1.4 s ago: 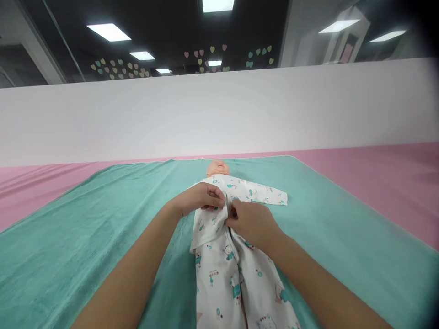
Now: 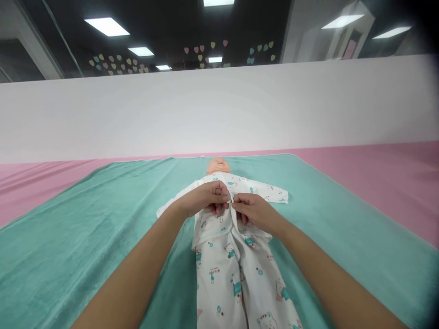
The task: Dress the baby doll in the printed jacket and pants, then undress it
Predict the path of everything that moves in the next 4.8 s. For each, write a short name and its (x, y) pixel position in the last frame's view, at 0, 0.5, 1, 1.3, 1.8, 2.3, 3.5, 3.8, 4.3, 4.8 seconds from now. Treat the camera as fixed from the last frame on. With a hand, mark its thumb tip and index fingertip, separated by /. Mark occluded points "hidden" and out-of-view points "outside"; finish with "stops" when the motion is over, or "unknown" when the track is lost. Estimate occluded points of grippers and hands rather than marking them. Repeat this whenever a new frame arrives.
right hand: (235, 205)/(238, 213) (237, 207)/(234, 214) (232, 206)/(235, 213) (232, 208)/(234, 213) (231, 201)/(236, 212) (231, 200)/(236, 211) (230, 203)/(235, 209) (232, 201)/(235, 210) (233, 204)/(231, 206) (232, 207)/(228, 214)

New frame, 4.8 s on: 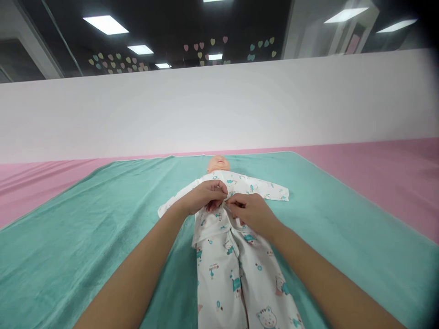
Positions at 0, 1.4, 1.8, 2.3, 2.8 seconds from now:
left hand: (226, 198)/(226, 195) (225, 196)/(224, 195) (225, 195)/(224, 195) (213, 207)/(217, 206) (231, 251)/(238, 244)
right hand: (232, 205)/(229, 211) (230, 205)/(226, 210) (230, 203)/(228, 212) (260, 186)/(257, 190) (252, 190)/(249, 192)

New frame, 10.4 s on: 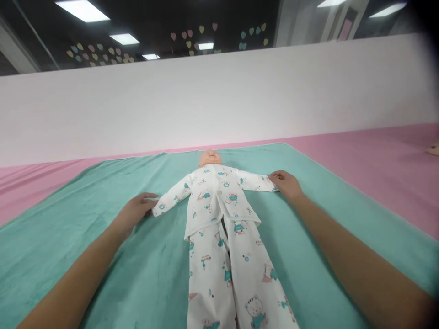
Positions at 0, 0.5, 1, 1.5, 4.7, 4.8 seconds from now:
bundle of cream baby clothes: hidden hidden hidden hidden (241, 203) (278, 199)
left hand: (160, 201)/(160, 199) (149, 195)/(145, 193) (146, 197)/(147, 196) (148, 198)/(150, 197) (230, 166)/(222, 147) (257, 179)/(246, 150)
right hand: (271, 178)/(271, 178) (278, 174)/(279, 170) (280, 173)/(282, 168) (281, 175)/(280, 172) (304, 170)/(266, 165) (302, 175)/(263, 173)

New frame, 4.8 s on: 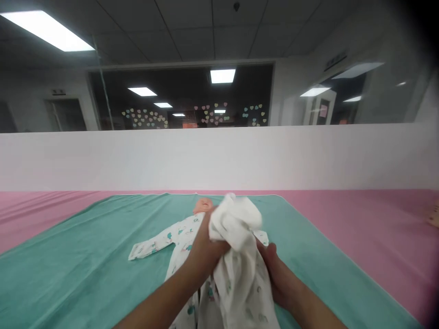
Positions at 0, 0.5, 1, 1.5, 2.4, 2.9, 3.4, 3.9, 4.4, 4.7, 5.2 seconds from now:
white baby jacket with teal print: (187, 239) (187, 239) (187, 239) (187, 239) (195, 246) (194, 245) (193, 247) (193, 247) (188, 248) stops
bundle of cream baby clothes: (240, 260) (279, 246) (293, 261) (287, 254) stops
left hand: (226, 238)/(222, 210) (203, 248)/(210, 237) (187, 234)/(189, 225) (184, 234)/(188, 225) (199, 217)/(208, 212) (199, 218)/(204, 213) (198, 219)/(206, 213) (198, 219)/(205, 212) (197, 222)/(203, 219) (195, 237)/(202, 228) (197, 238)/(203, 229)
right hand: (262, 239)/(237, 231) (278, 227)/(282, 225) (280, 235)/(284, 225) (209, 222)/(209, 223) (205, 214)/(206, 221) (204, 212)/(206, 221) (206, 212)/(207, 221) (207, 216)/(206, 222) (200, 234)/(207, 241) (204, 231)/(208, 240) (208, 236)/(213, 241)

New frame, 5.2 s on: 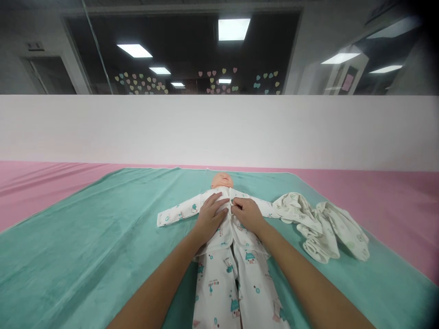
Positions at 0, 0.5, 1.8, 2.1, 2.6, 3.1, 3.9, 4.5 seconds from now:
right hand: (235, 207)/(241, 212) (234, 202)/(235, 210) (233, 202)/(234, 207) (234, 201)/(234, 206) (234, 201)/(234, 205) (235, 201)/(237, 206) (234, 200)/(237, 206) (238, 203)/(240, 208)

